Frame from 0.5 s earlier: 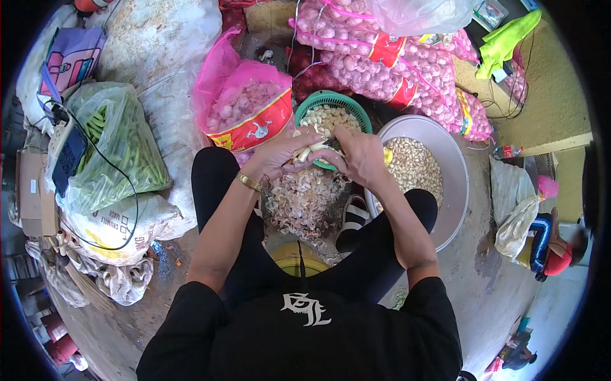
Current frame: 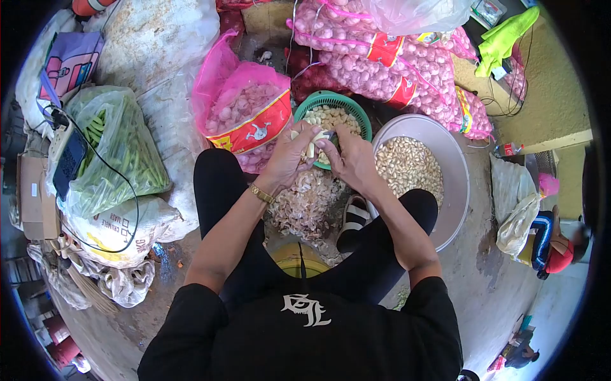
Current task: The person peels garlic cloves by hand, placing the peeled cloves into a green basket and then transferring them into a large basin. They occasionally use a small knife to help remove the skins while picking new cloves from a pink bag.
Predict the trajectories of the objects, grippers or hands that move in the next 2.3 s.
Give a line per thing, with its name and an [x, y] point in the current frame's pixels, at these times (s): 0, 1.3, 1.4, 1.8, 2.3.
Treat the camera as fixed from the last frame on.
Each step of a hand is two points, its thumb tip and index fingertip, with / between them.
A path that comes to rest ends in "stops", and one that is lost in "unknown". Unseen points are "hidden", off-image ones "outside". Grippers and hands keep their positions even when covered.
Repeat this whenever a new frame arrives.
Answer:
handful of garlic cloves: [312, 145] [318, 145] [319, 146] [320, 148] [322, 152]
small knife: [329, 134] hidden hidden [341, 136] [349, 136]
left hand: [316, 125]/[314, 136] [324, 125]/[330, 128] [326, 128]/[334, 127] [322, 127]/[329, 129] [328, 129]/[335, 132]
right hand: [316, 145]/[336, 139] [326, 139]/[334, 136] [328, 141]/[333, 137] [329, 144]/[343, 140] [336, 144]/[352, 136]

